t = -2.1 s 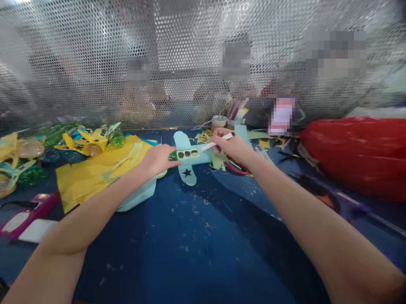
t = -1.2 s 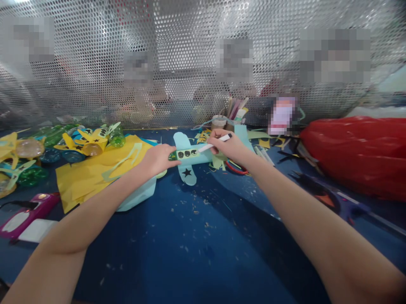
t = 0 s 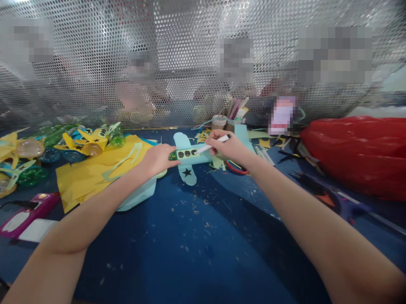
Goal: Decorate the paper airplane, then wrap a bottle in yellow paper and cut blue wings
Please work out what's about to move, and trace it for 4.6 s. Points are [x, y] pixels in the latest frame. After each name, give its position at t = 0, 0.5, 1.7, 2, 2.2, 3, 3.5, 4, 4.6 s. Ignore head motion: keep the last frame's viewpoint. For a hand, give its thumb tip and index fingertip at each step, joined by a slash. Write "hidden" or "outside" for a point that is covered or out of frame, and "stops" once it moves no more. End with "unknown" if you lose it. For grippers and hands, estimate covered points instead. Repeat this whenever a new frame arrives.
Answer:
light blue paper-covered bottle airplane: [193, 156] [193, 156] [193, 157] [193, 156] [193, 156] [193, 156] [192, 155] [192, 151] [186, 151]
white marker with black end: [213, 144] [214, 143] [216, 143] [217, 142] [217, 142] [216, 142] [225, 132] [231, 130] [229, 131]
left hand: [180, 161]/[176, 151] [180, 161]/[176, 151] [179, 161]/[176, 151] [180, 161]/[176, 151] [180, 161]/[176, 151] [180, 161]/[176, 151] [179, 160]/[176, 148] [180, 151]/[177, 138] [202, 157]/[208, 146]
right hand: [206, 143]/[212, 146] [206, 141]/[213, 146] [209, 141]/[215, 145] [210, 140]/[215, 144] [209, 140]/[215, 144] [208, 140]/[214, 144] [217, 125]/[225, 133] [223, 124]/[227, 128] [224, 121]/[224, 128]

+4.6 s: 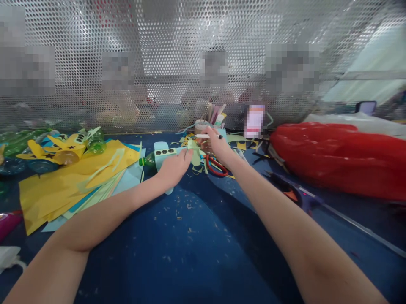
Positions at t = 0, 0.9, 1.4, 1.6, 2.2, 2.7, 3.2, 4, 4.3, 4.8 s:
white marker with black end: [208, 137] [214, 165] [211, 165] [212, 165] [216, 164] [211, 169] [212, 165] [213, 168] [211, 166] [210, 166]
left hand: [184, 162]/[190, 151] [190, 168]/[189, 156] stops
right hand: [203, 127]/[204, 133] [207, 161]/[211, 163] [204, 163]/[207, 164] [206, 162]/[208, 165] [210, 161]/[214, 165] [206, 166]/[209, 169] [205, 162]/[208, 163] [207, 165]/[211, 167] [205, 164]/[209, 166] [204, 163]/[207, 165]

